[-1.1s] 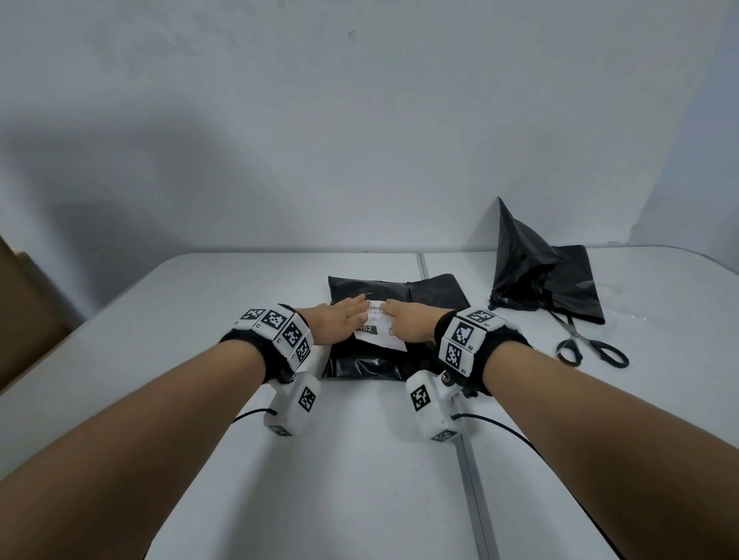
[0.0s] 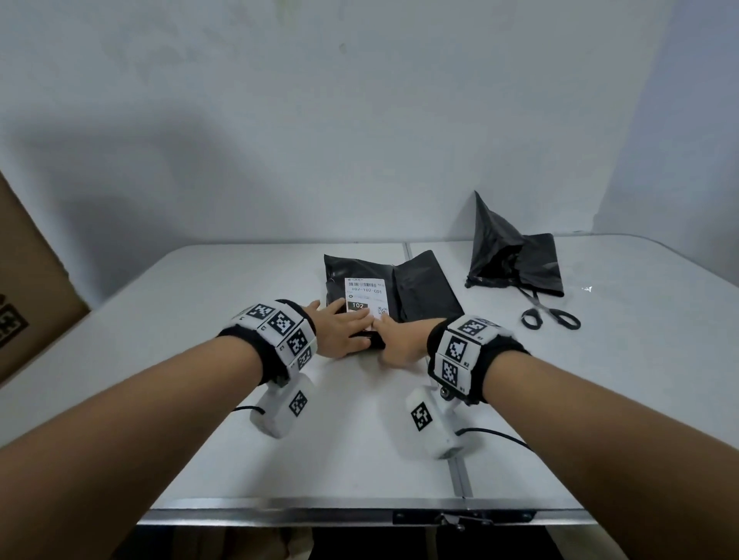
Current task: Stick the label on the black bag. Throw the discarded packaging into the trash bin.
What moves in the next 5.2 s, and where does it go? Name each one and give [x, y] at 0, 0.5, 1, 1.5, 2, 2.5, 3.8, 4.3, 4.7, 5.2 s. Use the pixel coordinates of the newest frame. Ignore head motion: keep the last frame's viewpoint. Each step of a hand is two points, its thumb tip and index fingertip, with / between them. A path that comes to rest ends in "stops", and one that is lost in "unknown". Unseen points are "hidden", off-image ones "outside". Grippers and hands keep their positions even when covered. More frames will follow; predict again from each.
empty black plastic packaging: [512, 255] [512, 255] [512, 255] [512, 255] [520, 250] [511, 241] [537, 220] [508, 267] [513, 246] [522, 269]
left hand: [364, 341]/[368, 319] [336, 367]/[342, 341] [385, 271]/[393, 276] [486, 260]/[502, 221] [494, 275]/[500, 272] [488, 239]/[506, 230] [546, 273]/[543, 251] [500, 257]/[517, 247] [505, 240]/[521, 230] [535, 254]/[526, 225]
right hand: [385, 349]/[383, 319] [383, 360]/[388, 334] [495, 270]/[471, 262] [584, 302]/[597, 282] [582, 294]/[583, 297] [552, 280]/[557, 285] [547, 247]/[541, 242] [532, 254]/[530, 237] [517, 249]/[518, 230] [552, 263]/[537, 246]

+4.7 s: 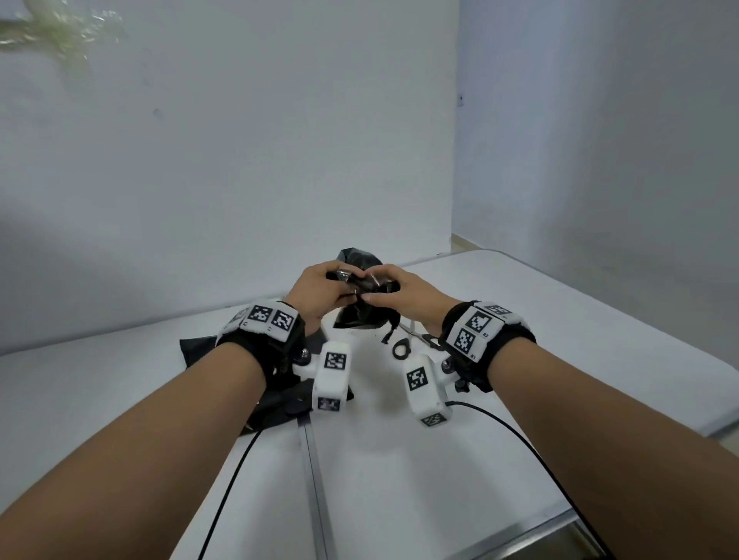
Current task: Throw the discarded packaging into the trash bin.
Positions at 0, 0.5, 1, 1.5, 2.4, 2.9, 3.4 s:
empty black plastic packaging: [363, 292] [376, 314] [422, 301] [486, 284] outside outside hidden
left hand: [354, 289]/[365, 277] [381, 298]/[370, 270] [407, 314]/[425, 298] [482, 311]/[492, 298] outside outside outside
right hand: [363, 297]/[364, 277] [400, 302]/[382, 289] [422, 305]/[422, 300] [484, 298]/[478, 289] outside outside outside

